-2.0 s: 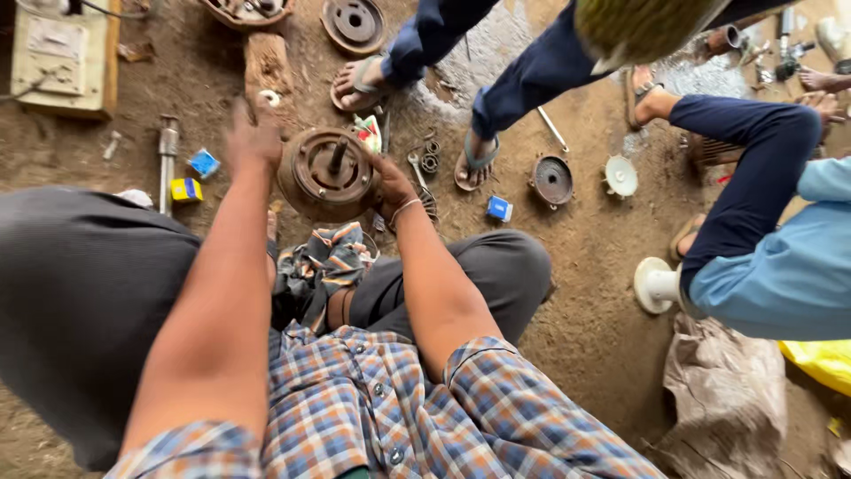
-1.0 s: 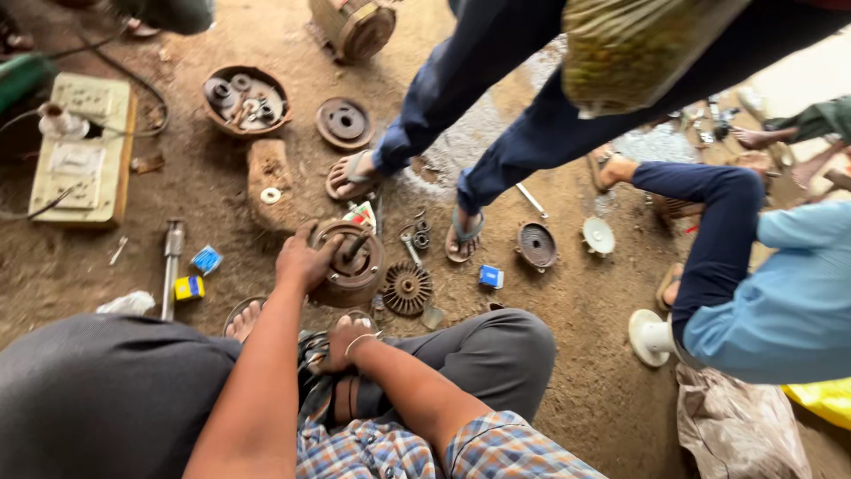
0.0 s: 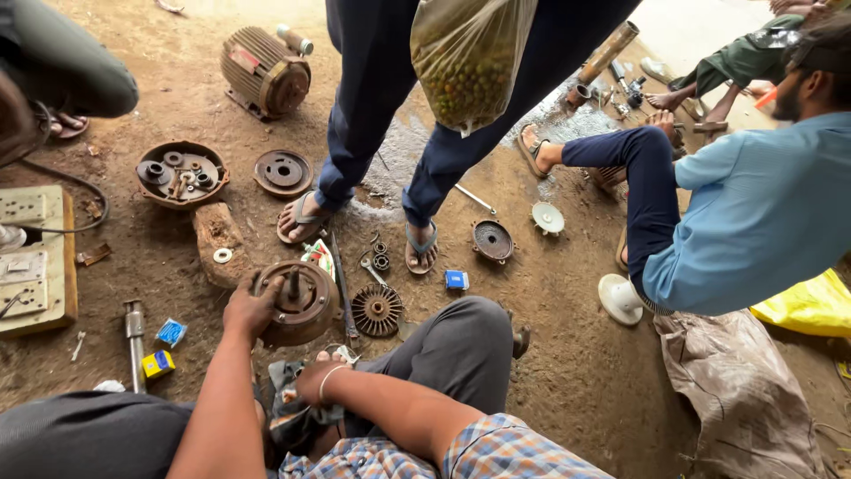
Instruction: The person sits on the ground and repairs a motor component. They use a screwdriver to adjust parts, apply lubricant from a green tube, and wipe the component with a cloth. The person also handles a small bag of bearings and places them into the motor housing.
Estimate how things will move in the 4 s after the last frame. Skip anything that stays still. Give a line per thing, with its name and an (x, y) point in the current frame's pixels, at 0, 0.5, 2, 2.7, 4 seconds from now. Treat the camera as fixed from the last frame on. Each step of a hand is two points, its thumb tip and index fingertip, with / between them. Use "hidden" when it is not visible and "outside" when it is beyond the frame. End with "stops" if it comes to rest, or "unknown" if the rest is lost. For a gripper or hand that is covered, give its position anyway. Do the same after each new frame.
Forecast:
rusty round motor housing with shaft: (295, 301) (292, 304) (291, 305) hidden (324, 300)
dark orange-striped cloth rag: (295, 403) (316, 394) stops
right hand: (309, 400)/(312, 390) (380, 238)/(337, 244) (398, 188)/(375, 167) outside (339, 253)/(326, 266)

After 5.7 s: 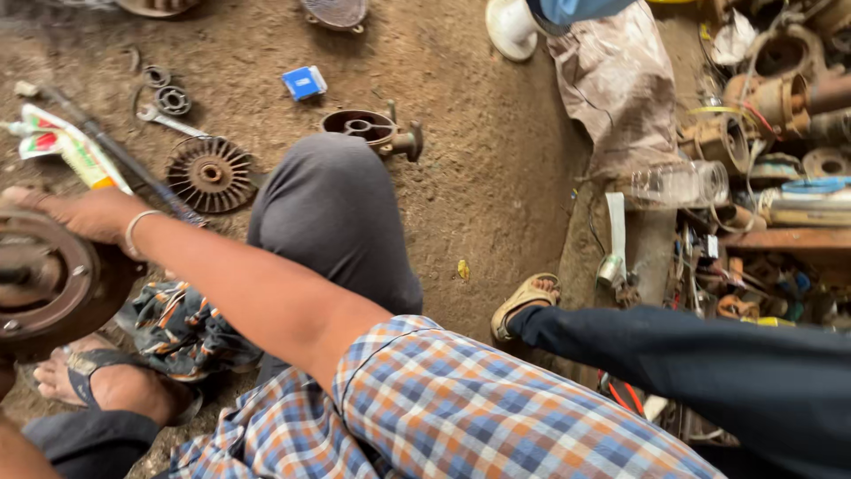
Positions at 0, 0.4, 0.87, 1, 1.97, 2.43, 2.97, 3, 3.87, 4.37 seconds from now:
rusty round motor housing with shaft: (40, 282) (23, 278) (50, 265) (60, 248) (27, 274) (28, 278) (34, 278) (33, 277) (30, 278) (36, 273)
right hand: outside/(31, 235) outside/(29, 223) (19, 195)/(72, 216) (40, 176)/(56, 208) outside/(48, 201) outside/(50, 204) outside/(50, 213) outside/(51, 214) (4, 202)/(55, 211) (12, 201)/(65, 210)

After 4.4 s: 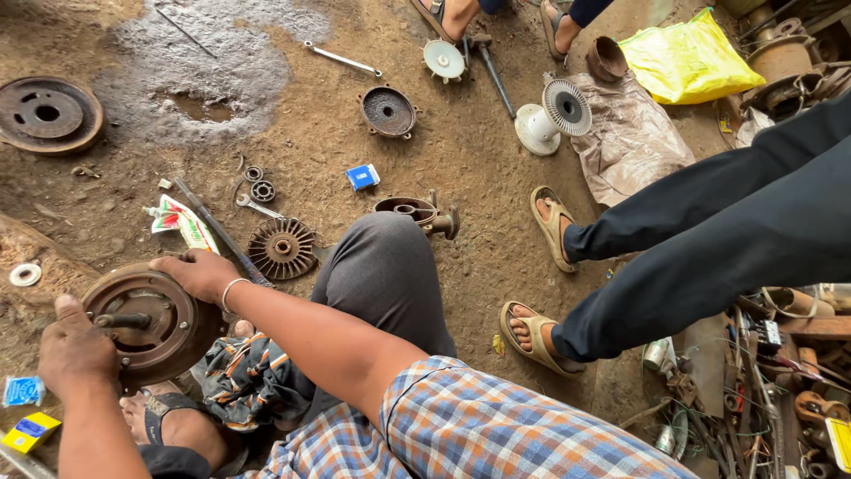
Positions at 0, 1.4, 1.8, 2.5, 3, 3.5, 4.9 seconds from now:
rusty round motor housing with shaft: (146, 323) (159, 315) (173, 297) (175, 295) (177, 289) (180, 283) (186, 286)
left hand: (65, 298)/(79, 326) (66, 289)/(86, 312) (82, 285)/(85, 293) (104, 280)/(113, 293) (89, 272)/(133, 285) (100, 262)/(131, 283) (123, 266)/(146, 299)
right hand: (148, 264)/(177, 274) (152, 251)/(171, 262) (168, 236)/(163, 256) (171, 234)/(166, 259) (161, 233)/(152, 256) (159, 226)/(152, 246) (53, 326)/(0, 252)

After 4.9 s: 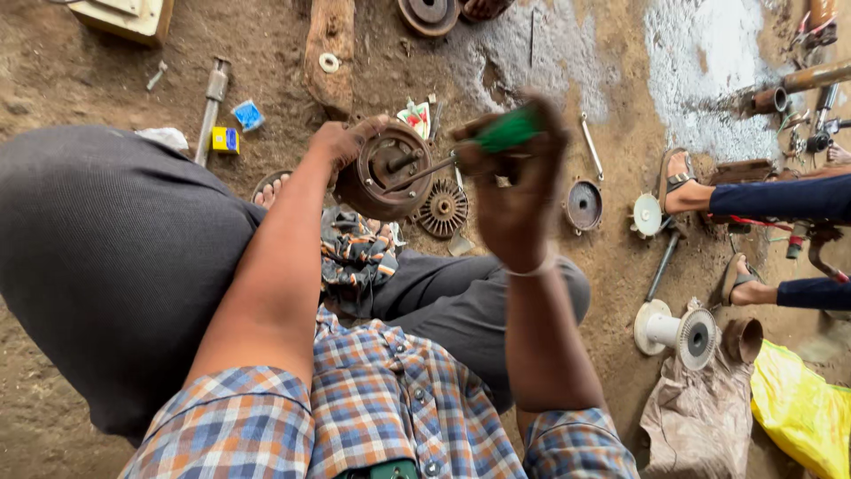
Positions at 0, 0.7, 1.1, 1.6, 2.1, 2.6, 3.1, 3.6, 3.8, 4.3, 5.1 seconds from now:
green-handled screwdriver: (481, 142) (426, 140) (433, 134) (429, 135) (398, 131) (384, 129) (384, 128) (509, 156) (505, 166) (474, 152) (447, 152)
left hand: (382, 122)/(354, 148) (380, 116)/(358, 142) (383, 116)/(355, 143) (397, 114)/(368, 136) (390, 101)/(355, 128) (388, 98)/(374, 119) (394, 121)/(379, 124) (372, 126)/(353, 140) (368, 117)/(347, 138) (366, 117)/(347, 137) (365, 110)/(351, 134)
right hand: (469, 144)/(531, 96) (413, 141)/(450, 102) (422, 131)/(463, 92) (418, 135)/(446, 89) (399, 127)/(415, 87) (383, 127)/(385, 87) (391, 124)/(389, 91) (499, 163)/(559, 129) (495, 163)/(550, 130) (457, 147)/(513, 115) (433, 153)/(469, 116)

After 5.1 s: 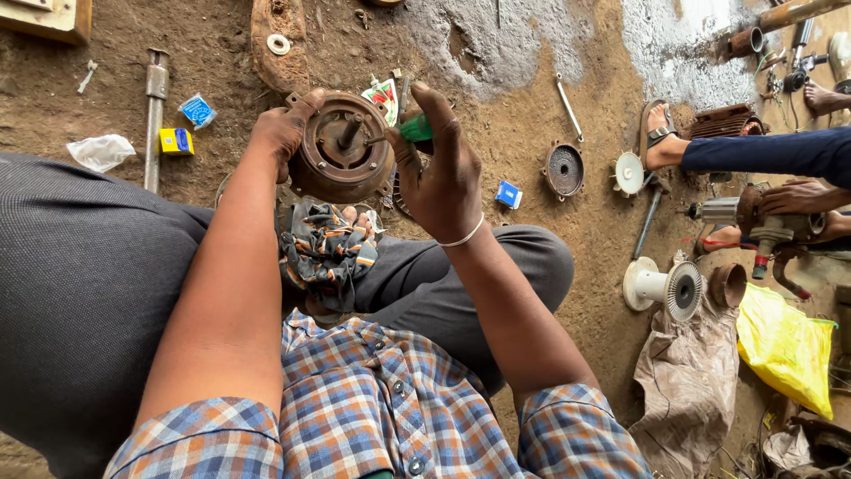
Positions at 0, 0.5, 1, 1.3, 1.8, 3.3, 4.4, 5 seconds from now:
green-handled screwdriver: (406, 132) (406, 111) (402, 110) (403, 103) (412, 100) (401, 110) (400, 110) (392, 95)
left hand: (320, 92)/(310, 119) (319, 93)/(310, 118) (311, 91)/(307, 119) (312, 93)/(308, 120) (324, 117)/(306, 117) (334, 77)/(323, 120) (328, 117)/(310, 120) (330, 98)/(308, 110)
right hand: (391, 134)/(423, 89) (394, 112)/(418, 64) (391, 111)/(410, 63) (391, 105)/(406, 61) (404, 99)/(408, 56) (398, 114)/(414, 60) (402, 118)/(410, 71) (387, 101)/(399, 54)

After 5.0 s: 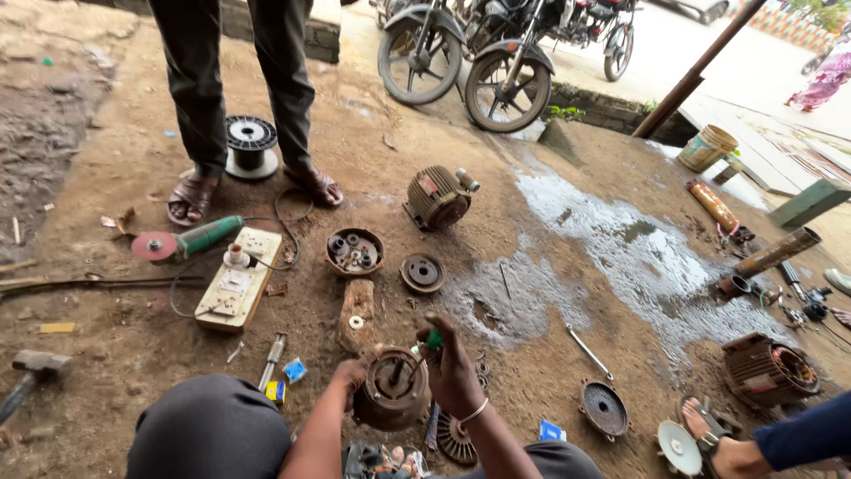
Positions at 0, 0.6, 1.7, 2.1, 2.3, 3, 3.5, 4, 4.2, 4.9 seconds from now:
rusty round motor housing with shaft: (391, 386) (393, 387) (403, 397) stops
green-handled screwdriver: (428, 343) (439, 350) (446, 353) (455, 353) (446, 355) (426, 344) stops
right hand: (426, 348)/(431, 320) (437, 355)/(441, 324) (449, 359)/(453, 327) (459, 357)/(466, 325) (474, 345)/(495, 315) (419, 345)/(441, 316) (412, 347)/(435, 316) stops

